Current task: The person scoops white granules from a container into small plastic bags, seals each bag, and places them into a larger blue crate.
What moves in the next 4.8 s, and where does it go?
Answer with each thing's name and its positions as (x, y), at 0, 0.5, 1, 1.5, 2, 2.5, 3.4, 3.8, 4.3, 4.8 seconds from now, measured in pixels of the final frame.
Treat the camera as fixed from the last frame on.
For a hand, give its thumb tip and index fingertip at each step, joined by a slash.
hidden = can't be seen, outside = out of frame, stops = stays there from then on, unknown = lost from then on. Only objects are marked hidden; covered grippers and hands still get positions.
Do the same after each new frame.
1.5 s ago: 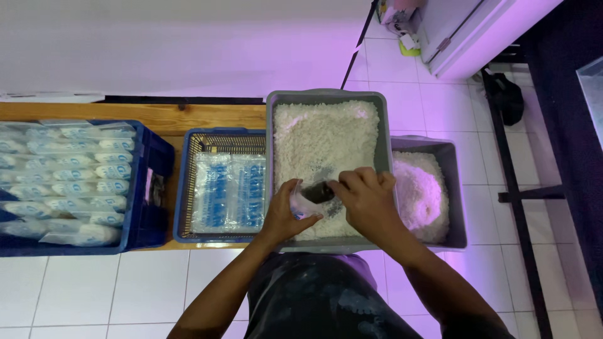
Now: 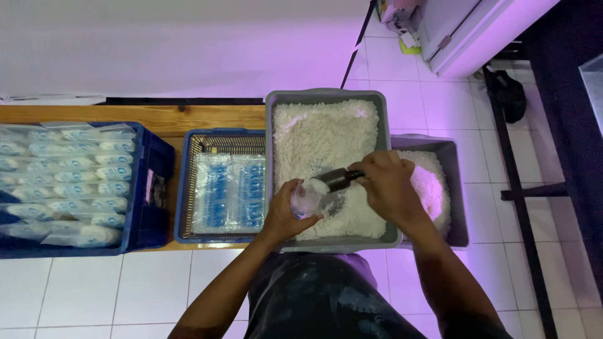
small black scoop: (334, 180) (337, 166) (322, 198) (343, 184) (321, 191) (350, 175) (345, 194) (326, 187) (342, 167) (323, 201)
right hand: (359, 175)/(350, 169) (361, 168)/(354, 159) (320, 192)/(318, 186) (364, 181)/(355, 174) (336, 187)/(333, 186) (370, 172)/(371, 171) (363, 191)/(355, 185) (348, 185)/(342, 181) (365, 167)/(358, 159) (330, 197)/(325, 193)

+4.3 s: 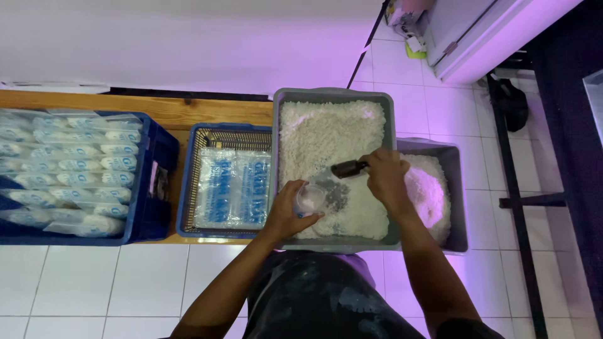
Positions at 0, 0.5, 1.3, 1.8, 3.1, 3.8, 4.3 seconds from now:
small black scoop: (347, 169) (326, 202) (320, 195) (345, 177) (316, 197) (320, 192) (341, 196)
left hand: (319, 216)/(306, 182) (316, 214)/(303, 184) (321, 216)/(308, 181) (310, 218)/(296, 182) (318, 218)/(303, 184) (311, 217)/(295, 180) (314, 219)/(296, 182)
right hand: (370, 169)/(363, 161) (333, 197)/(328, 193) (347, 196)/(333, 189) (364, 182)/(357, 170) (343, 196)/(330, 193) (328, 189)/(325, 185) (355, 190)/(348, 187)

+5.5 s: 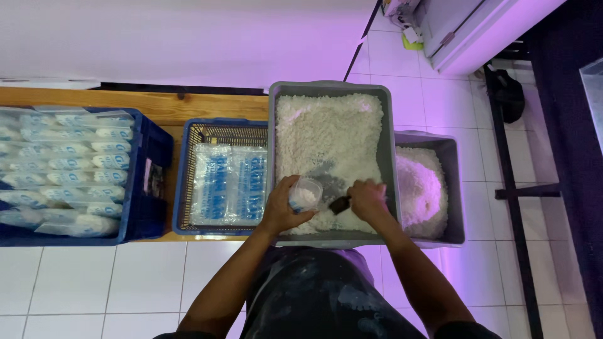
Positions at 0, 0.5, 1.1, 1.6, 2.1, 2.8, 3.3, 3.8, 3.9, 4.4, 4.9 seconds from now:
small black scoop: (340, 204) (336, 204) (318, 190) (362, 195) (371, 214) (372, 221) (377, 222) (383, 223) stops
clear plastic bag with blue lettering: (304, 196) (305, 196) (302, 198) (301, 196) (298, 196) (299, 194) (322, 197) (328, 178) (323, 179) (324, 188) (328, 182)
left hand: (315, 212)/(301, 177) (314, 211)/(299, 179) (316, 211)/(299, 178) (312, 211)/(293, 178) (311, 209)/(291, 179) (312, 205)/(290, 176) (330, 209)/(317, 171) (339, 203)/(324, 169) (329, 198)/(317, 171) (324, 190)/(321, 174) (329, 206)/(327, 174)
right hand: (356, 202)/(352, 198) (352, 198)/(345, 194) (341, 186)/(332, 183) (382, 196)/(379, 194) (378, 216)/(378, 218) (385, 223)/(383, 227) (324, 234)/(330, 179) (319, 206)/(339, 180) (316, 216)/(334, 183) (323, 230)/(317, 206) (321, 225)/(318, 199)

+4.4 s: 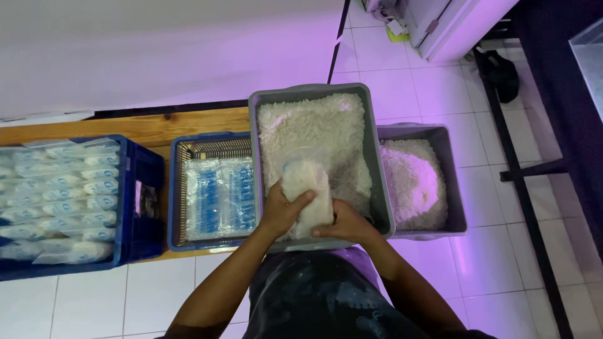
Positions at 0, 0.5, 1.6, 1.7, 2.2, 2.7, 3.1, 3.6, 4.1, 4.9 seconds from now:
left hand: (308, 195)/(304, 180) (313, 211)/(309, 179) (317, 214)/(317, 193) (316, 214)/(315, 192) (311, 223)/(309, 200) (307, 208)/(304, 190) (308, 193)/(304, 182) (314, 190)/(310, 185) (306, 179)/(302, 173) (315, 208)/(300, 175)
right hand: (312, 235)/(305, 211) (308, 231)/(304, 205) (320, 204)/(326, 187) (317, 203)/(324, 195) (343, 186)/(344, 183) (318, 204)/(320, 185) (315, 224)/(313, 216) (315, 218)/(309, 213) (306, 229)/(304, 212) (316, 230)/(309, 206)

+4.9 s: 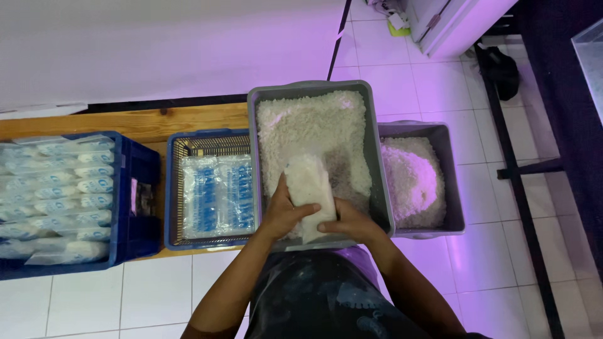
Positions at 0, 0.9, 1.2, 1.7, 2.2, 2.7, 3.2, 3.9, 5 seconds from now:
clear plastic bag with blue lettering: (310, 195) (315, 201) (317, 207) (318, 207) (317, 206) (319, 192) (315, 180) (298, 192) (314, 207)
left hand: (315, 208)/(300, 174) (316, 178)/(312, 174) (318, 182)/(317, 182) (320, 184)/(318, 181) (317, 184)/(316, 180) (326, 186)/(316, 170) (352, 209)/(294, 166) (290, 203)/(304, 168) (322, 217)/(322, 199)
right hand: (315, 229)/(308, 205) (311, 211)/(306, 206) (311, 210)/(312, 213) (313, 212)/(314, 214) (312, 211)/(314, 213) (316, 213)/(315, 201) (322, 201)/(327, 185) (315, 228)/(305, 209) (311, 177)/(316, 181)

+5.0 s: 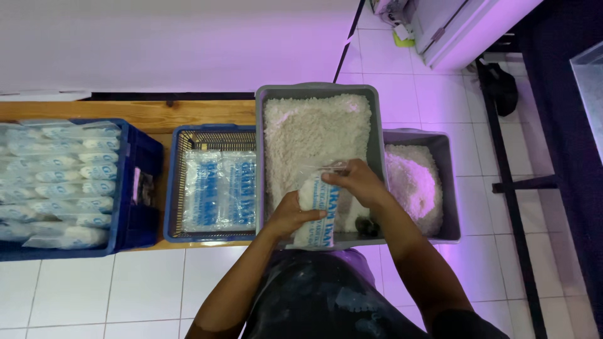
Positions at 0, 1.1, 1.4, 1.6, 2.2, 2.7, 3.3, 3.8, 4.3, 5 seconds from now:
clear plastic bag with blue lettering: (318, 205) (313, 201) (314, 198) (312, 198) (302, 198) stops
left hand: (325, 216)/(326, 198) (321, 214)/(321, 195) (321, 212)/(322, 192) (319, 211)/(319, 190) (306, 209)/(307, 189) (304, 212)/(308, 193) (310, 214)/(307, 196) (308, 214)/(306, 194) (308, 213)/(307, 195) (306, 204)/(305, 190)
right hand: (318, 175)/(322, 179) (326, 170)/(329, 160) (322, 166)/(325, 163) (318, 164)/(323, 162) (294, 162)/(300, 158) (283, 166)/(290, 163) (285, 170)/(287, 167) (277, 173)/(280, 169) (280, 169)/(283, 168) (301, 165)/(306, 149)

